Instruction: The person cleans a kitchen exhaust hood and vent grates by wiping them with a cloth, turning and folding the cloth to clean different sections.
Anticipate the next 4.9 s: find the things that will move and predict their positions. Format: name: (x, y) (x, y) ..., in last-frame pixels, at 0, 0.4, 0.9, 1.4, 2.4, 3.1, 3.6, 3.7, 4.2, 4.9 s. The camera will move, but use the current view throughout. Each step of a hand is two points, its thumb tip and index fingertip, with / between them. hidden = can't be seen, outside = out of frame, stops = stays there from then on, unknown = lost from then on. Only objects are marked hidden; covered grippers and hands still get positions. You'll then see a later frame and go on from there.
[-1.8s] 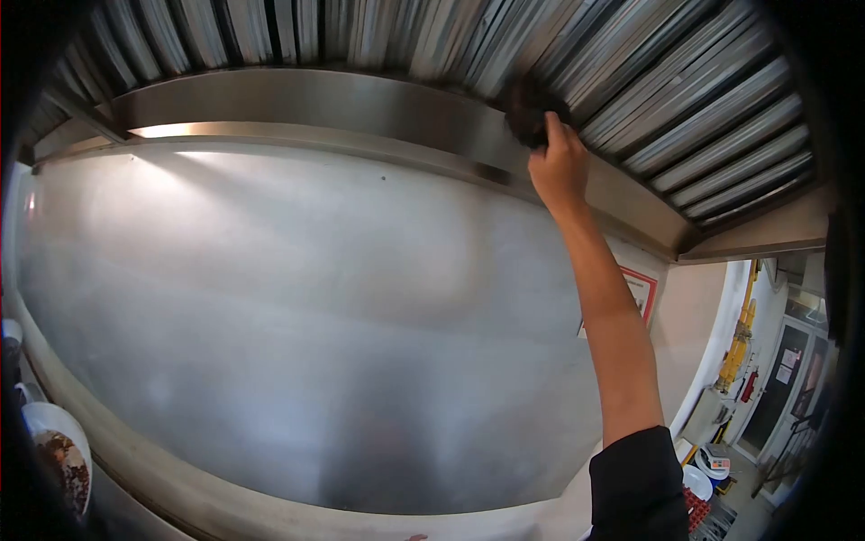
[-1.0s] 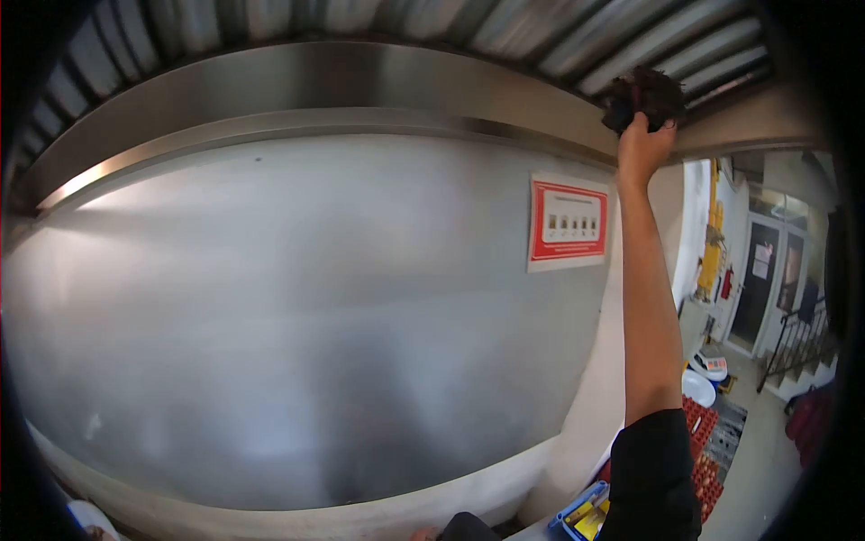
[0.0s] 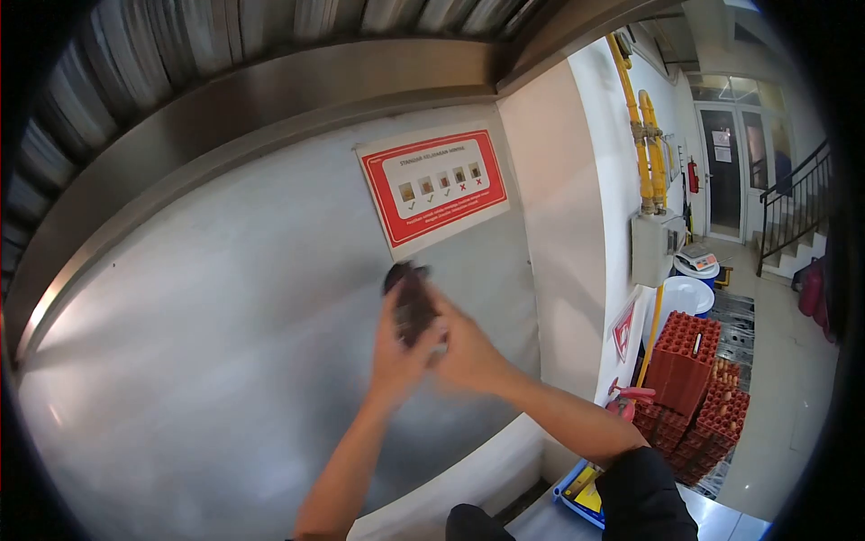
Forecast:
dark multicolored cleaning cloth: (412, 306) (490, 175) (508, 58) (463, 68) (334, 81) (280, 78) (497, 68) (489, 74) (318, 111) (342, 482)
left hand: (434, 322)/(403, 281) (419, 272)/(406, 231) (343, 344)/(359, 330) (313, 328)/(337, 318) (319, 325)/(342, 311) (320, 326)/(342, 314) (323, 326)/(343, 317) (321, 326)/(343, 318) (319, 321)/(342, 312) (314, 515)/(344, 493)
right hand: (420, 337)/(418, 287) (497, 173)/(494, 156) (501, 55)/(511, 44) (447, 74)/(465, 71) (355, 89)/(358, 63) (314, 60)/(307, 45) (501, 77)/(490, 55) (493, 79)/(485, 61) (331, 113)/(329, 81) (341, 473)/(331, 459)

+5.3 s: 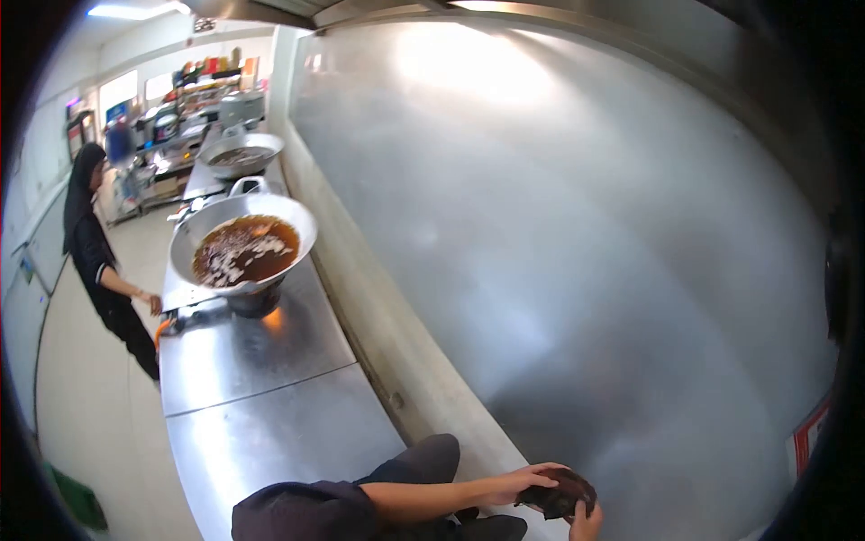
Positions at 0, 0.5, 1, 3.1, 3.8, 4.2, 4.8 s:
dark multicolored cleaning cloth: (558, 494) (581, 513) (612, 520) hidden hidden (718, 10) (735, 339)
left hand: (558, 484)/(573, 473) outside (544, 500)/(551, 498) unknown
right hand: (577, 501)/(583, 493) (565, 519)/(570, 509) (584, 535)/(601, 524) unknown

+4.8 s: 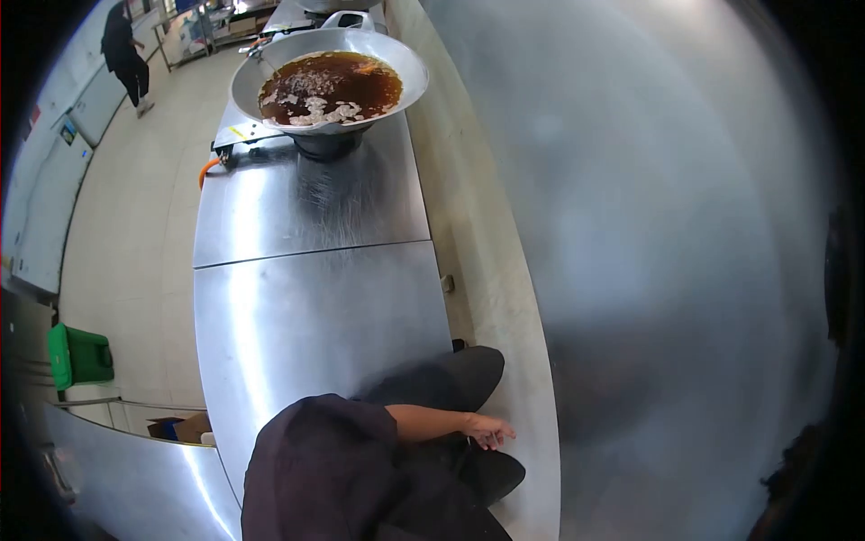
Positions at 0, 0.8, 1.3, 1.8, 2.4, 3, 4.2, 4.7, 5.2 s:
dark multicolored cleaning cloth: hidden outside outside (545, 539) (543, 533) outside hidden hidden hidden
left hand: (514, 435)/(512, 439) (512, 437)/(509, 443) (526, 429)/(522, 435) (543, 484)/(537, 486) (545, 530)/(546, 530) outside outside outside outside

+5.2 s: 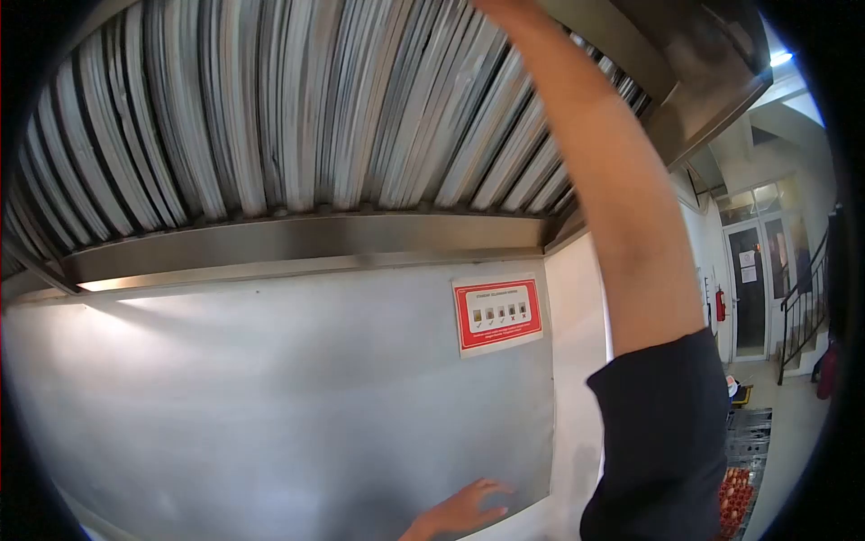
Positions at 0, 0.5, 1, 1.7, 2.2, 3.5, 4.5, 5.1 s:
dark multicolored cleaning cloth: hidden hidden hidden (379, 458) outside outside outside outside
left hand: (503, 510)/(508, 491) (523, 504)/(528, 489) unknown

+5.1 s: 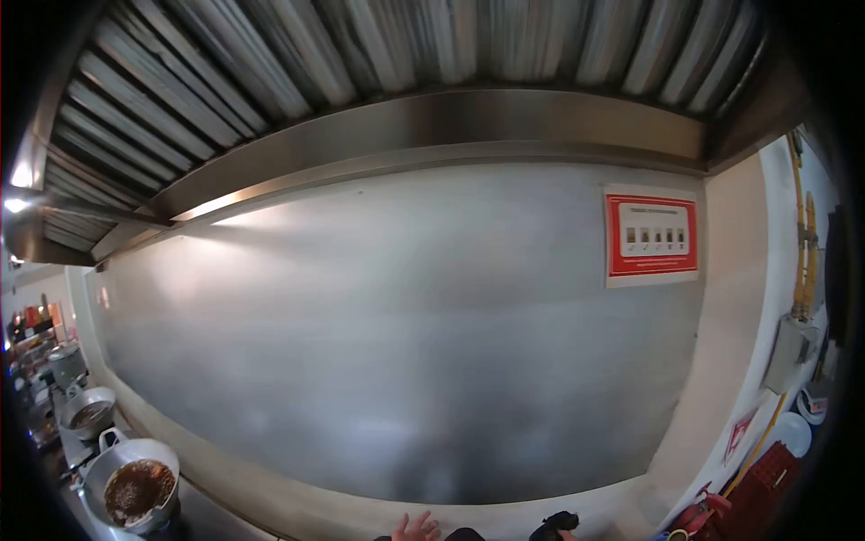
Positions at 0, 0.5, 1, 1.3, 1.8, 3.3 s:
dark multicolored cleaning cloth: (556, 526) (473, 509) (410, 440) (395, 424) (388, 416) hidden
left hand: (403, 514)/(427, 510) outside outside unknown
right hand: (556, 533)/(548, 531) (490, 497)/(475, 495) (418, 426)/(402, 430) (397, 416)/(382, 417) (393, 400)/(380, 408) unknown

